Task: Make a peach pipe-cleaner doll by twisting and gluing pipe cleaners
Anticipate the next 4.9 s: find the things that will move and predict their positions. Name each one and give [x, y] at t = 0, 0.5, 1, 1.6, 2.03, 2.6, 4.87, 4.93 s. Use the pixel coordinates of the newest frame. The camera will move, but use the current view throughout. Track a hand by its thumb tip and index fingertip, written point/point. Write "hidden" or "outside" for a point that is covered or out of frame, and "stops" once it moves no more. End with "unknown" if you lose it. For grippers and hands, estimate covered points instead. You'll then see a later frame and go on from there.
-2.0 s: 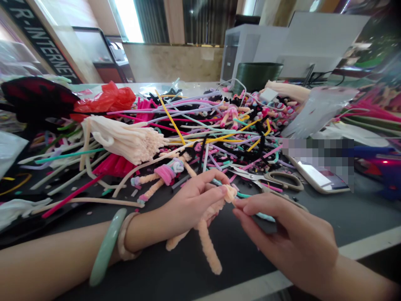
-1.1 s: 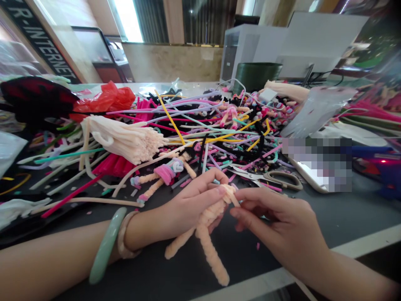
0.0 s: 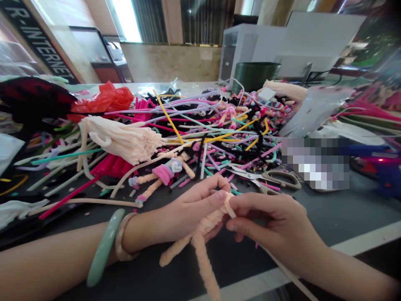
left hand: [230, 189]/[228, 200] [233, 192]/[229, 204] [232, 197]/[229, 204] [230, 197]/[227, 204] [230, 194]/[226, 204] [230, 194]/[226, 203] [240, 212]/[230, 221] [240, 212]/[230, 220]
right hand: [228, 221]/[225, 221] [233, 214]/[233, 226] [235, 214]/[233, 223] [234, 213]/[231, 221] stops

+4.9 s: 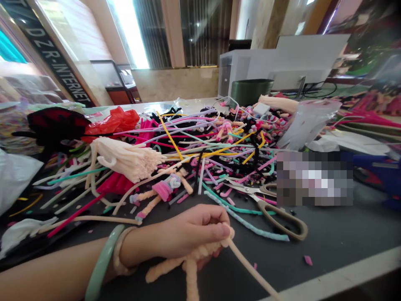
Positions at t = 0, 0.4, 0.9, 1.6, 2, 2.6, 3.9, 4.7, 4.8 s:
peach pipe-cleaner doll: [199, 253] [199, 253] [194, 247] [199, 235] [199, 236] [196, 236] [199, 240] [194, 254] [194, 253]
left hand: [233, 230]/[224, 239] [234, 231]/[224, 239] [228, 220]/[222, 228] [217, 200]/[220, 213] [213, 214]/[219, 212] [210, 217]/[215, 214] [216, 209]/[218, 213] [219, 224]/[227, 226] [217, 221]/[226, 225]

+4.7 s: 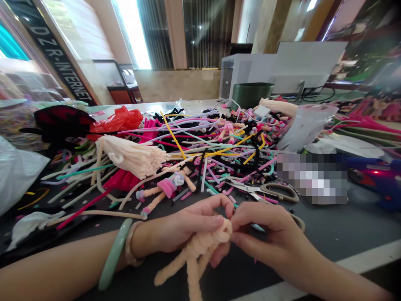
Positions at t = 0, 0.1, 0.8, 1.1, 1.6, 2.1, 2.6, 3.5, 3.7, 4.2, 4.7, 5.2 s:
peach pipe-cleaner doll: [200, 244] [201, 244] [207, 237] [206, 237] [205, 236] [205, 234] [206, 241] [218, 270] [217, 273] [216, 251] [218, 235] [217, 227]
left hand: [224, 217]/[231, 219] [222, 214]/[230, 219] [233, 221]/[227, 210] [234, 223]/[225, 212] [230, 215]/[221, 207] [229, 212]/[220, 208] [233, 223]/[223, 217] [236, 250]/[224, 239] [235, 256]/[224, 242] [236, 227]/[228, 223] [235, 218]/[231, 209] [235, 229]/[228, 219]
right hand: [234, 233]/[230, 240] [235, 233]/[230, 240] [238, 220]/[236, 229] [237, 222]/[236, 230] [237, 218]/[234, 220] [236, 217]/[224, 212] [233, 224]/[227, 226] [232, 256]/[231, 261] [233, 260]/[228, 262] [234, 235]/[231, 237] [237, 212]/[235, 214] [236, 215]/[233, 216]

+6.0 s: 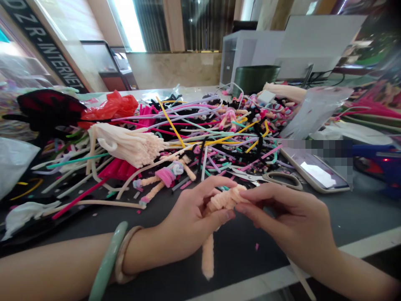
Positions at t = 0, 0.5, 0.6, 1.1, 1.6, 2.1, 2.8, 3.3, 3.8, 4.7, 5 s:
peach pipe-cleaner doll: [218, 209] [216, 208] [216, 208] [215, 207] [214, 209] [217, 216] [224, 222] [226, 222] [228, 216] [224, 211] [223, 211]
left hand: [236, 211]/[236, 188] [233, 207]/[234, 188] [233, 205]/[232, 187] [234, 201]/[228, 187] [232, 198]/[225, 182] [229, 204]/[229, 187] [240, 236]/[236, 189] [242, 242]/[230, 197] [236, 212]/[237, 213] [232, 224]/[233, 224] [227, 221]/[231, 219]
right hand: [241, 204]/[243, 202] [241, 203]/[245, 204] [241, 202]/[242, 201] [242, 199]/[242, 196] [239, 196]/[242, 192] [237, 200]/[238, 195] [240, 205]/[241, 204] [238, 201]/[241, 205] [237, 202]/[242, 206] [236, 211]/[248, 218] [236, 212]/[248, 221]

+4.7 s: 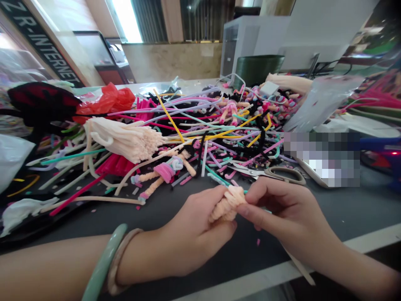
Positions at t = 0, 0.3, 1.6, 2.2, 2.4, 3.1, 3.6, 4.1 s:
peach pipe-cleaner doll: [224, 207] [223, 207] [213, 203] stops
left hand: [233, 221]/[235, 220] [228, 217]/[232, 215] [233, 195]/[223, 190] [229, 200]/[222, 193] [232, 202]/[224, 196] [228, 206]/[224, 198] [233, 204]/[226, 189] [235, 201]/[225, 194]
right hand: [237, 207]/[250, 215] [238, 208]/[249, 217] [237, 224]/[227, 213] [241, 204]/[237, 193] [241, 208]/[236, 193] [238, 226]/[223, 226] [237, 225]/[222, 223] [237, 231]/[222, 226]

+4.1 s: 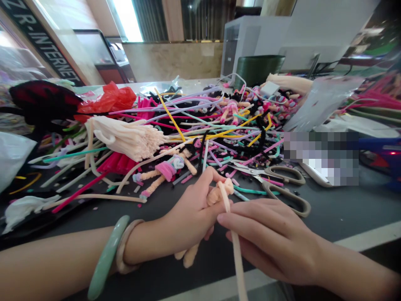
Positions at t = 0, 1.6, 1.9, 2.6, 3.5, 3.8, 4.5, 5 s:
peach pipe-cleaner doll: [215, 200] [209, 213] [210, 212] [213, 205] [213, 203] stops
blue hot glue gun: [384, 150] [384, 150] [384, 150] [379, 160] [314, 199] [313, 199] [311, 197] [311, 197]

